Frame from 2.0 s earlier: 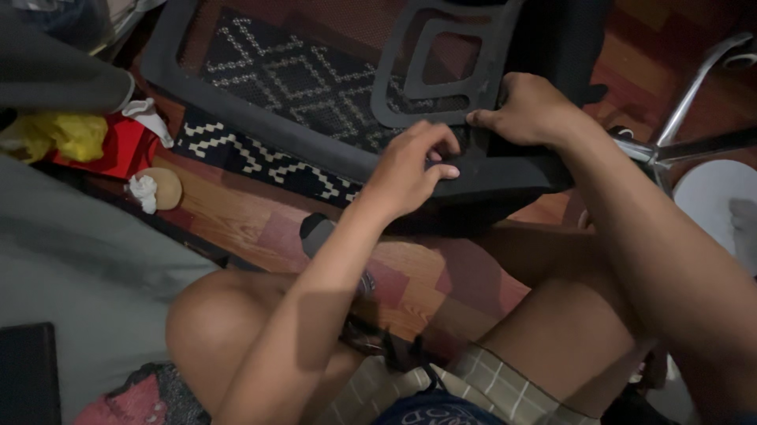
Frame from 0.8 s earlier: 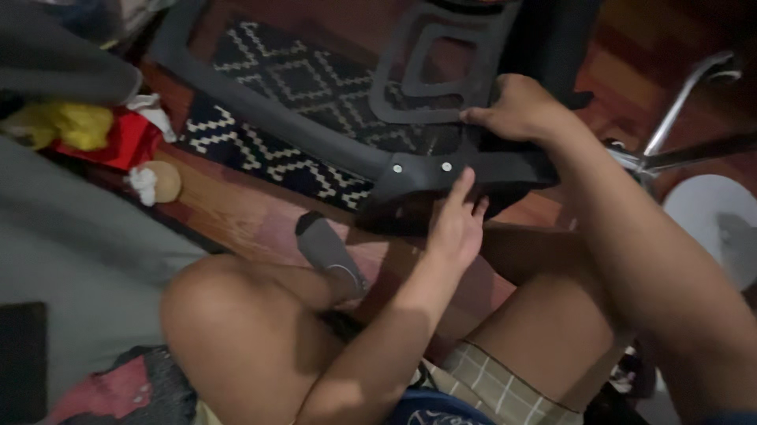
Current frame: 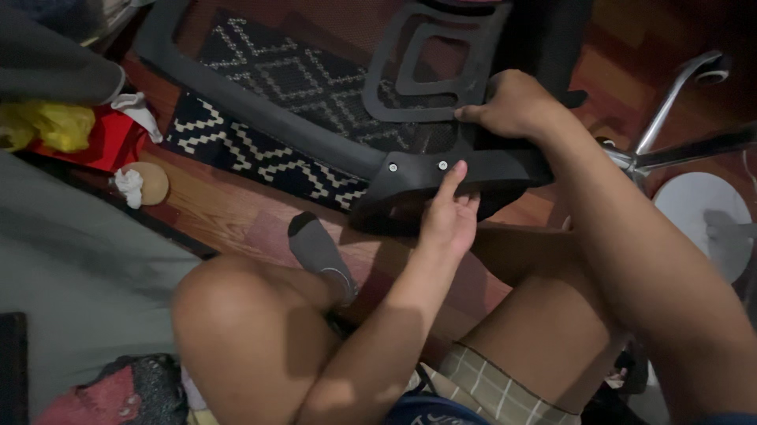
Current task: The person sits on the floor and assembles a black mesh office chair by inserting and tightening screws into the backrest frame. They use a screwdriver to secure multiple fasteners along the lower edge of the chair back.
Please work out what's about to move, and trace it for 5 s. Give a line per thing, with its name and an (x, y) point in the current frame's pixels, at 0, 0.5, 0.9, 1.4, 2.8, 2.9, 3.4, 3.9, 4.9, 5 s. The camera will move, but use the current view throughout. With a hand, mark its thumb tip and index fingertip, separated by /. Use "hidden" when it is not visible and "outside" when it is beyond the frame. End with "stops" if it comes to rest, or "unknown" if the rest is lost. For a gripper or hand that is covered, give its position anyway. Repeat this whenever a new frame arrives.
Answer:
dark metal hex key: hidden hidden (442, 141) (454, 158) (472, 132) (462, 155) (470, 157) hidden hidden hidden
left hand: (460, 169)/(456, 159) (460, 169)/(458, 162) (461, 170)/(463, 160) (462, 168)/(462, 158) (457, 164)/(461, 156) (459, 165)/(460, 157) (458, 159)/(464, 152) (454, 167)/(457, 158) (449, 162)/(456, 154) (448, 160)/(457, 153)
right hand: (460, 116)/(488, 105) (494, 76)/(504, 72) (462, 125)/(457, 118) (476, 155)/(466, 141) (460, 150)/(470, 134) (467, 157)/(466, 145) (462, 158)/(487, 159) (489, 184)/(457, 164) (477, 166)/(493, 161) (459, 163)/(482, 163)

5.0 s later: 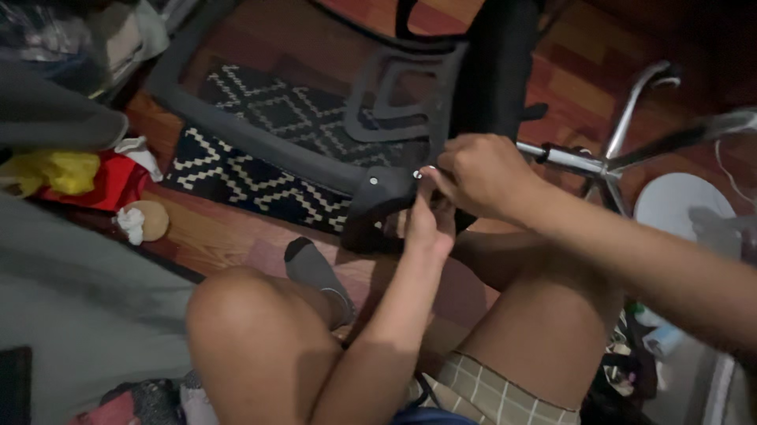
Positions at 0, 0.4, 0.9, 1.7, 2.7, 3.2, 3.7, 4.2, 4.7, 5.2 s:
right hand: (427, 174)/(449, 173) (423, 183)/(438, 146) (459, 183)/(425, 174) (448, 168)/(440, 154) (437, 180)/(434, 174) (424, 153)/(426, 150) (428, 164)/(433, 145) (448, 181)/(429, 171) (438, 169)/(435, 161) (444, 185)/(413, 142)

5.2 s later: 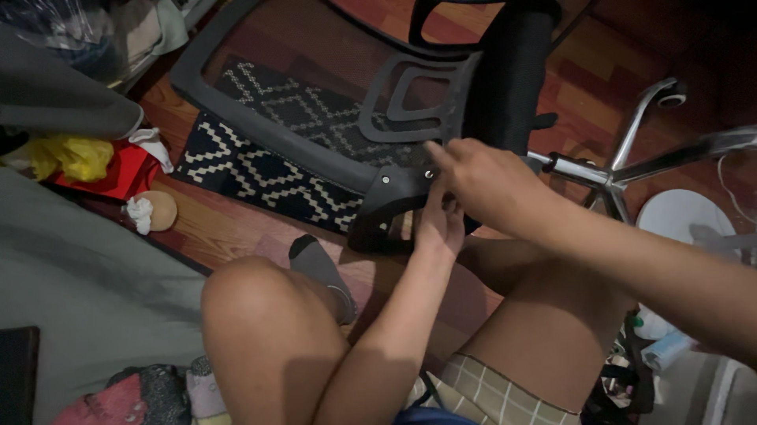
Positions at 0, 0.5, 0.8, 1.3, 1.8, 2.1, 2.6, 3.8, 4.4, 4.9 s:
right hand: (458, 188)/(429, 144) (426, 165)/(446, 166) (438, 165)/(458, 154) (434, 172)/(446, 187) (433, 168)/(446, 163) (439, 155)/(446, 164) (435, 166)/(444, 185) (449, 163)/(445, 157) (428, 148)/(430, 145) (456, 169)/(429, 164)

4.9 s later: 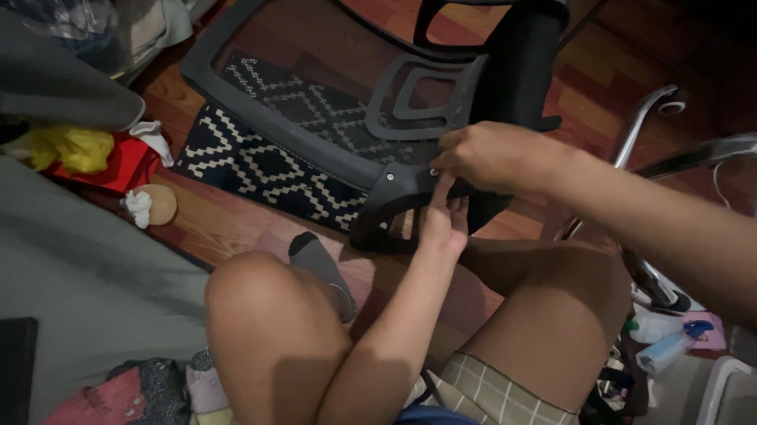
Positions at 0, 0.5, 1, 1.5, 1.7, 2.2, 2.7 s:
right hand: (461, 170)/(434, 164) (441, 152)/(447, 158) (437, 159)/(450, 168) (433, 157)/(430, 156) (440, 178)/(435, 164) (437, 146)/(434, 164) (467, 187)/(434, 179)

